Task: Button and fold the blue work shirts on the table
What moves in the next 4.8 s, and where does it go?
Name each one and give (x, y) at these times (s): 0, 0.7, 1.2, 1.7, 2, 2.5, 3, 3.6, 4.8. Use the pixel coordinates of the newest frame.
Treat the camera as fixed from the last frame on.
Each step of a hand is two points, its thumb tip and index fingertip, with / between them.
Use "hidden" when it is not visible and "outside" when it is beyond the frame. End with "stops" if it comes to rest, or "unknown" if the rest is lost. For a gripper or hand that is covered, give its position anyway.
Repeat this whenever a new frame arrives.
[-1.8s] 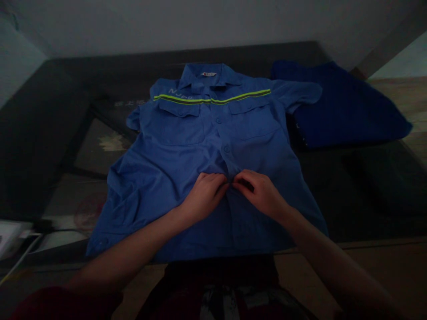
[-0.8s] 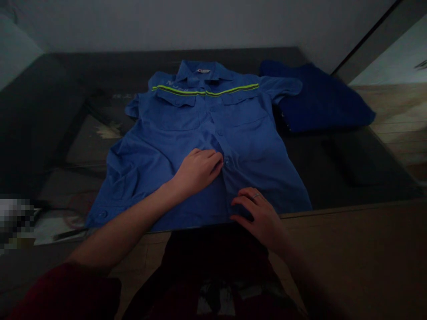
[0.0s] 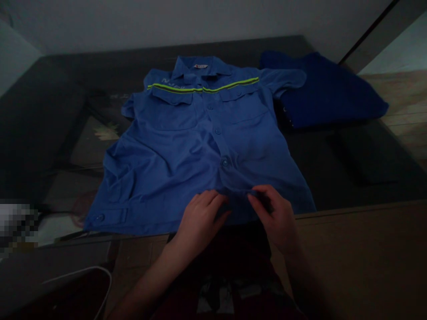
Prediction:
left hand: (226, 211)/(227, 205) (229, 210)/(226, 209) (229, 207)/(229, 207) (228, 205)/(228, 207) (226, 204)/(227, 206) (221, 206)/(226, 206) (222, 206)/(224, 207) (220, 204)/(219, 195) (221, 210)/(227, 199)
right hand: (249, 196)/(248, 195) (244, 199)/(242, 198) (245, 200)/(243, 204) (240, 202)/(235, 204) (240, 206)/(229, 202) (240, 207)/(231, 208) (233, 206)/(232, 210) (231, 209)/(229, 214) (233, 209)/(228, 208)

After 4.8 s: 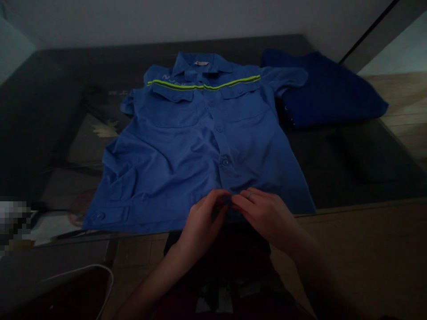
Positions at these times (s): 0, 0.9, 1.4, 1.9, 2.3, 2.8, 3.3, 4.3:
left hand: (223, 208)/(230, 196) (224, 207)/(231, 194) (223, 204)/(230, 196) (224, 204)/(231, 198) (224, 204)/(232, 200) (224, 208)/(232, 204) (177, 214)/(186, 203) (49, 224)/(39, 208)
right hand: (236, 206)/(231, 206) (236, 200)/(237, 205) (234, 200)/(238, 202) (237, 206)/(235, 203) (239, 205)/(235, 203) (240, 201)/(236, 201) (268, 207)/(262, 202) (352, 200)/(343, 167)

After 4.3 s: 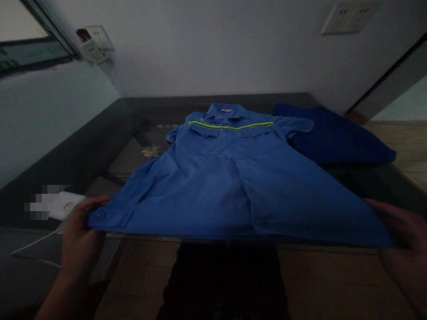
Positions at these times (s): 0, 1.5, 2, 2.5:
blue work shirt with yellow reflective stripe: (228, 158) (230, 153) outside (222, 136)
left hand: (112, 216)/(111, 202) (122, 193)/(136, 182) unknown
right hand: (366, 239)/(351, 204) (339, 208)/(322, 190) unknown

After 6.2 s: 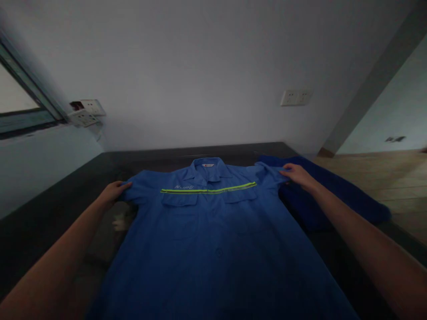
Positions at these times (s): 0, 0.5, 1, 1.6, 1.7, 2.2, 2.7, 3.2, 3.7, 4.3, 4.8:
blue work shirt with yellow reflective stripe: (213, 231) (214, 232) (212, 226) stops
right hand: (277, 172)/(279, 173) (292, 185)/(294, 177) (295, 184)/(290, 177) (216, 159)/(219, 156) (214, 160)/(218, 156) (218, 156)/(216, 155) (219, 163)/(218, 159) (219, 159)/(218, 159) (214, 157)/(218, 157) (212, 169)/(216, 162) (210, 168)/(213, 161)

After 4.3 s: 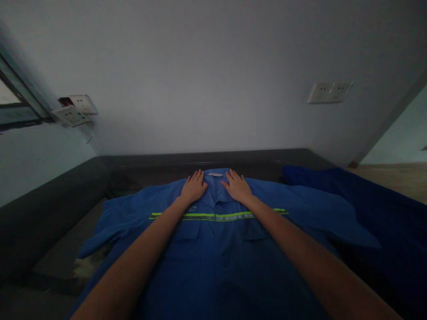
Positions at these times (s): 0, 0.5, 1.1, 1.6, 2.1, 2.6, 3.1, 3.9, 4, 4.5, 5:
blue work shirt with yellow reflective stripe: (217, 259) (221, 268) (222, 267) (219, 269) (219, 269) (219, 269) (220, 269) (219, 267) (220, 267) (219, 265) (221, 262)
left hand: (206, 183)/(205, 173) (208, 181)/(207, 172) (203, 192)/(209, 185) (213, 201)/(212, 188) (214, 199)/(211, 188) (216, 202)/(213, 188) (211, 194)/(211, 186) (219, 202)/(221, 202) (224, 202)/(225, 197) (235, 215)/(230, 197) (236, 214)/(227, 195)
right hand: (222, 181)/(227, 172) (221, 181)/(223, 171) (224, 202)/(218, 198) (225, 199)/(220, 198) (223, 204)/(218, 201) (226, 200)/(221, 200) (225, 206)/(218, 205) (234, 196)/(234, 189) (236, 194)/(234, 187) (232, 188)/(231, 178) (222, 182)/(226, 174)

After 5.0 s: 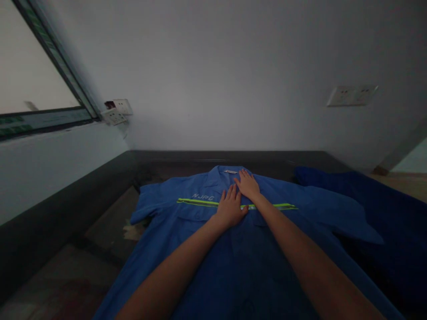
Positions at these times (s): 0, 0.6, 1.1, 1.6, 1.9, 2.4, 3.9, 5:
blue work shirt with yellow reflective stripe: (232, 245) (232, 251) (229, 256) (230, 253) (228, 254) (230, 256) (226, 252) (227, 251)
left hand: (247, 206)/(240, 190) (234, 194)/(225, 182) unknown
right hand: (235, 179)/(239, 172) (235, 177)/(237, 170) (181, 194)/(185, 183) (170, 199)/(177, 188) (175, 194)/(176, 184) (197, 183)/(198, 175) (177, 172)/(180, 173) (168, 195)/(172, 185)

